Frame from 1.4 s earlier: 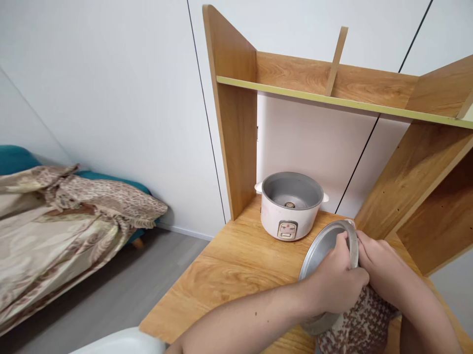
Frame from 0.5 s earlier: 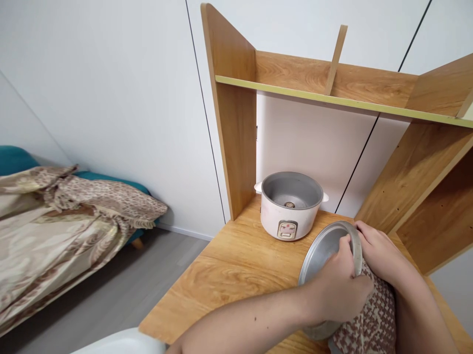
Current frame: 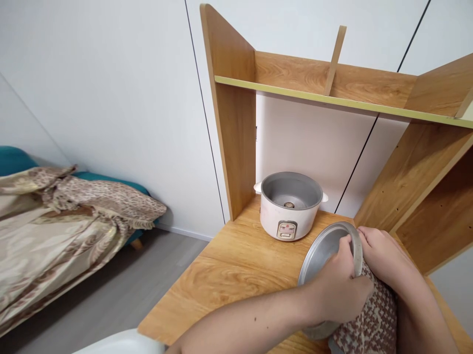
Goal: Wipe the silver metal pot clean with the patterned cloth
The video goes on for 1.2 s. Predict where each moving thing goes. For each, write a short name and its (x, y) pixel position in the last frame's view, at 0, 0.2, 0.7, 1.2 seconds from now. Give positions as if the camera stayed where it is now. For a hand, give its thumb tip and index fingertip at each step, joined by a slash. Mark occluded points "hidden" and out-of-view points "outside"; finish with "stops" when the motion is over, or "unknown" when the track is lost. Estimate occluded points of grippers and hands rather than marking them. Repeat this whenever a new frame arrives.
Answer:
brown patterned cloth: (373, 313) (368, 316) (361, 315) (364, 306)
right hand: (356, 231)/(360, 251) (355, 236)/(360, 258) (355, 246)/(357, 265) (356, 236)/(359, 255)

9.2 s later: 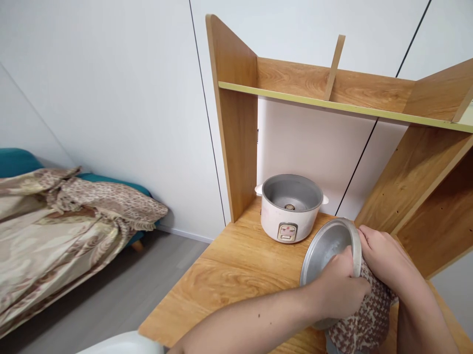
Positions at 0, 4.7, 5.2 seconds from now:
right hand: (357, 230)/(359, 249) (361, 257)/(342, 238) (356, 249)/(341, 238)

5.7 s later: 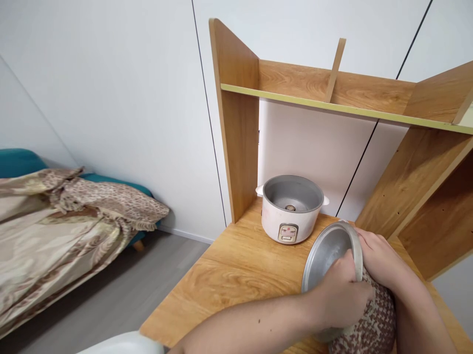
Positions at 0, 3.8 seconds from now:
right hand: (355, 232)/(339, 236) (358, 242)/(362, 261)

